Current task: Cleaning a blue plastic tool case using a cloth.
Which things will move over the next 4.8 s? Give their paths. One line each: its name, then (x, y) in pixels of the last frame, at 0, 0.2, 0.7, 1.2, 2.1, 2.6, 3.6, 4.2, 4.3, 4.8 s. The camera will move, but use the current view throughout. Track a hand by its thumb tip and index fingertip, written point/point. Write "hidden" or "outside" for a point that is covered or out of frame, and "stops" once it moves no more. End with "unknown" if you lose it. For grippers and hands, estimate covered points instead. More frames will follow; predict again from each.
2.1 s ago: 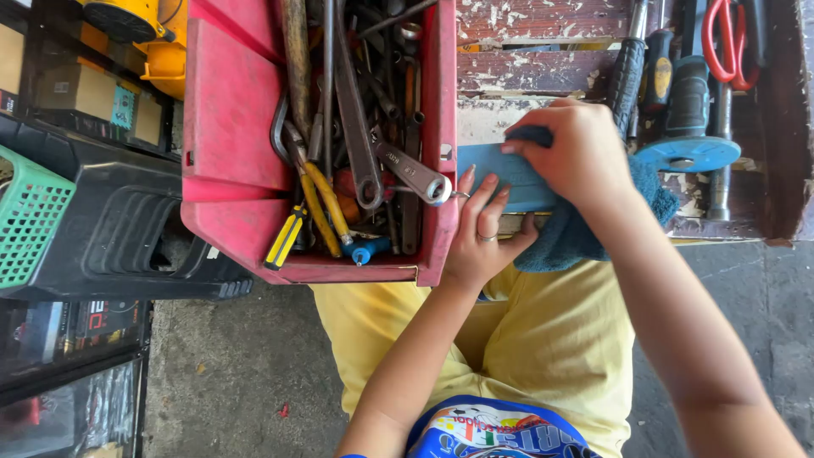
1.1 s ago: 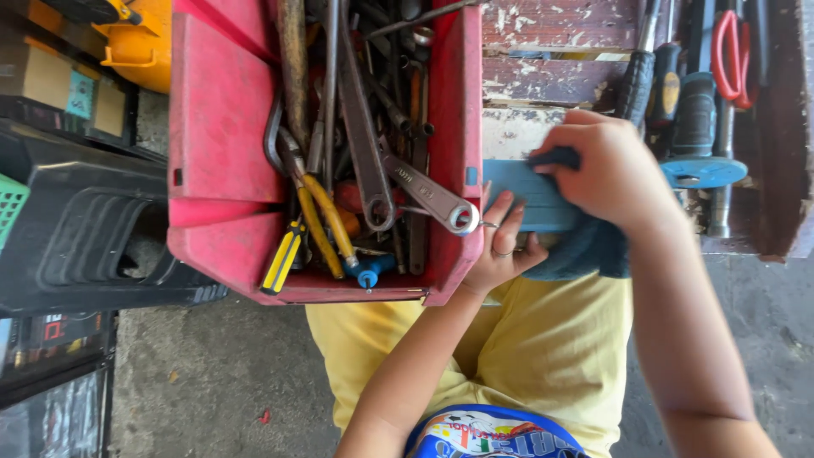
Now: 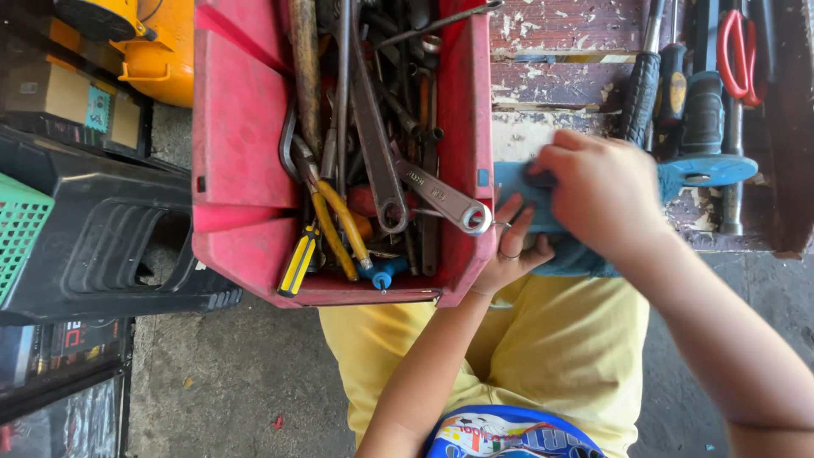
blue plastic tool case: (524, 193) (561, 197) (540, 199) (546, 201) (556, 205) (518, 204) (548, 213) hidden hidden hidden
dark teal cloth: (572, 248) (620, 253) (586, 251) (602, 196) (623, 262) (633, 223) (580, 267) (651, 213) (669, 204) (588, 267)
left hand: (544, 238)/(530, 211) (542, 234)/(529, 213) (537, 231)/(527, 207) (535, 230)/(513, 220) (552, 245)/(527, 218) (548, 246)/(520, 222) (550, 251)/(525, 222) (566, 239)/(545, 212) (571, 233)/(552, 199) (570, 220)/(552, 195)
right hand: (565, 183)/(535, 175) (650, 182)/(622, 172) (552, 172)/(545, 167) (452, 166)/(467, 160) (610, 173)/(616, 161) (534, 181)/(531, 183) (579, 177)/(574, 168) (530, 197)/(526, 164) (548, 205)/(524, 169) (566, 186)/(538, 175)

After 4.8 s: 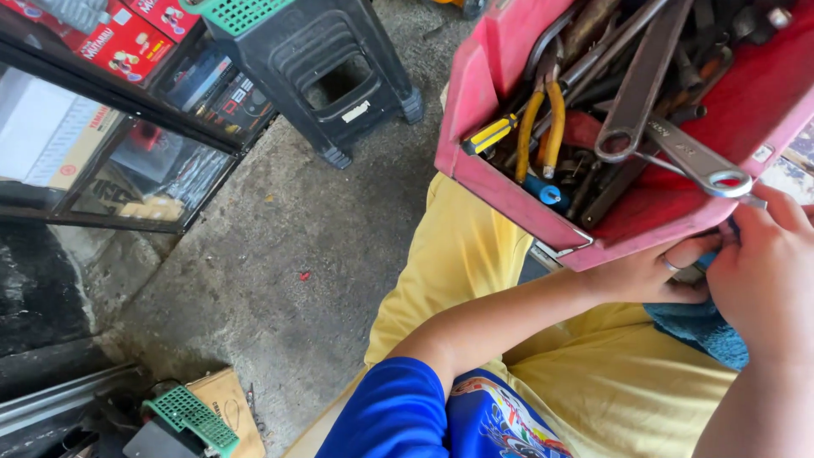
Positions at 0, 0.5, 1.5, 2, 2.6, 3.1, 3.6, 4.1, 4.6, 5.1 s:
blue plastic tool case: hidden (733, 247) (801, 250) (777, 244) (770, 253) (749, 253) (755, 249) (741, 259) (739, 250) (736, 250)
dark teal cloth: (700, 324) (720, 341) (780, 316) (793, 318) (773, 354) (662, 310) (654, 332) (604, 316) (707, 333) (810, 382)
left hand: (714, 278)/(723, 242) (690, 279)/(693, 234) (705, 261)/(704, 233) (703, 272)/(697, 238) (703, 273)/(713, 233) (686, 272)/(703, 232) (704, 273)/(694, 240) (685, 280)/(684, 246) (689, 276)/(678, 242) (680, 274)/(678, 239)
right hand: (742, 243)/(721, 219) outside (688, 222)/(692, 188) (720, 246)/(688, 192) (719, 307)/(735, 234) (684, 319)/(704, 252) (718, 328)/(723, 255) (633, 297)/(673, 250) (794, 324)/(805, 308) outside

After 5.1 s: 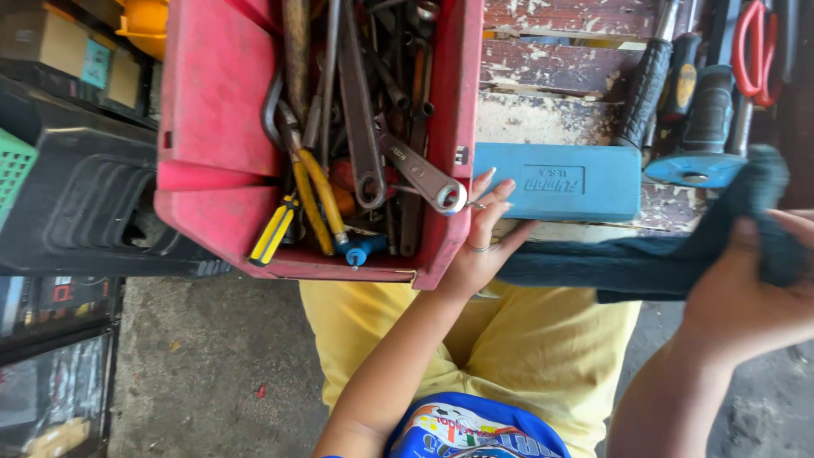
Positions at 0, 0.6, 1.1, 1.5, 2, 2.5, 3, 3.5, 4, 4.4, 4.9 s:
blue plastic tool case: (556, 182) (556, 165) (553, 170) (578, 161) (563, 157) (568, 157) (556, 161) (554, 157) (553, 158) (558, 150) (557, 165)
dark teal cloth: (680, 254) (554, 200) (587, 250) (580, 241) (592, 246) (645, 245) (605, 252) (588, 242) (570, 240) (534, 234) (538, 233)
left hand: (533, 224)/(504, 206) (538, 227)/(508, 202) (548, 219)/(504, 204) (538, 199)/(515, 192) (498, 197)/(491, 180) (556, 207)/(517, 182) (546, 208)/(501, 179) (536, 204)/(501, 175) (536, 202)/(504, 175) (532, 196)/(502, 168) (529, 196)/(504, 164)
right hand: (732, 226)/(766, 218) (538, 217)/(529, 194) (590, 194)/(616, 184) (507, 190)/(517, 193) (510, 184)/(519, 195) (536, 189)/(557, 191) (602, 205)/(622, 195) (603, 205)/(619, 192) (562, 194)/(576, 180) (502, 175)/(514, 164) (502, 139)/(512, 130)

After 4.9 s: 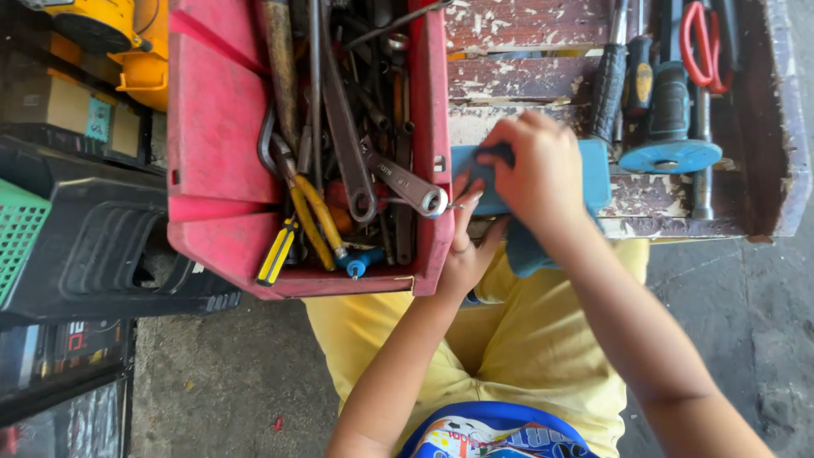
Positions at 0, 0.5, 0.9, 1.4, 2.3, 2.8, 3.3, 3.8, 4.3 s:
blue plastic tool case: (532, 178) (507, 180) (536, 163) (572, 167) (580, 175) (580, 171) (533, 176) (531, 174) (543, 183)
dark teal cloth: (524, 242) (529, 230) (524, 224) (509, 236) (518, 244) (519, 244) (575, 253) stops
left hand: (510, 209)/(482, 183) (506, 205)/(486, 178) (499, 209)/(490, 191) (486, 209)/(494, 191) (489, 213)/(503, 197) (491, 214)/(500, 204) (505, 221)/(492, 209) (540, 218)/(525, 125) (541, 218)/(562, 153)
right hand: (480, 157)/(488, 148) (489, 148)/(498, 136) (487, 144)/(485, 139) (474, 153)/(480, 148) (473, 149)/(475, 140) (468, 161)/(466, 149) (622, 191)/(629, 185) (628, 189)/(637, 187) (645, 194)/(646, 190)

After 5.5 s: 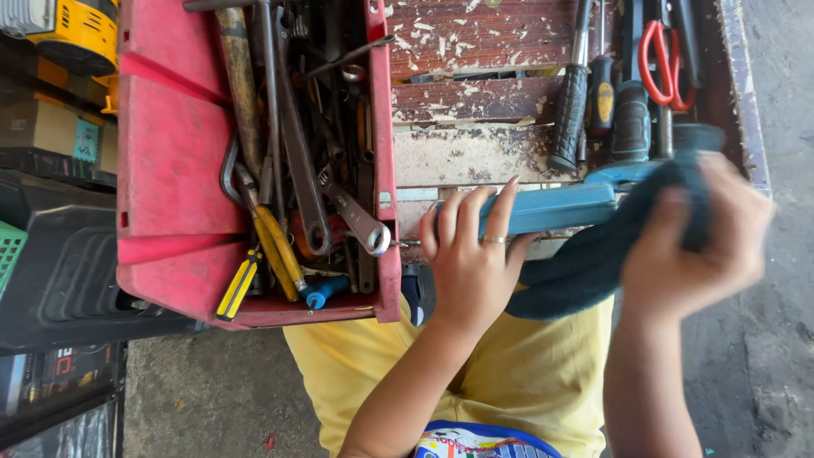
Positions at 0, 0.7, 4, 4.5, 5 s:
blue plastic tool case: (534, 210) (565, 196) (477, 220) stops
dark teal cloth: (610, 248) (528, 226) (550, 204) stops
left hand: (538, 227)/(514, 184) (477, 227)/(442, 196) unknown
right hand: (683, 183)/(693, 168) (432, 238)/(425, 215) unknown

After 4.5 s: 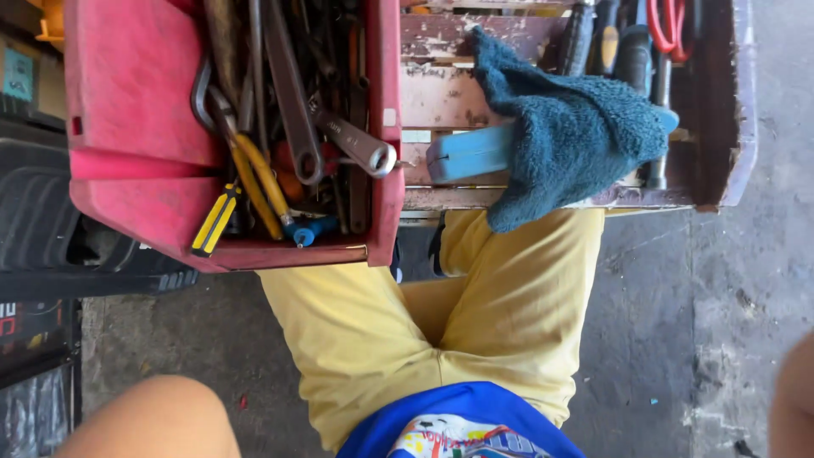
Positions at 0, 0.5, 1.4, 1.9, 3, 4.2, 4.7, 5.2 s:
blue plastic tool case: (490, 150) (490, 150) (498, 143) (497, 146) (484, 134) (566, 96) (472, 131) (555, 119)
dark teal cloth: (566, 134) (566, 134) (528, 92) (514, 97) (526, 98) (496, 101) (561, 90) (477, 123)
left hand: (502, 371)/(518, 397) (540, 177)/(500, 128) (501, 154)/(466, 105) (501, 157)/(469, 109) (501, 160)/(461, 113) (501, 152)/(447, 111) (501, 153)/(440, 115) (479, 157)/(438, 109)

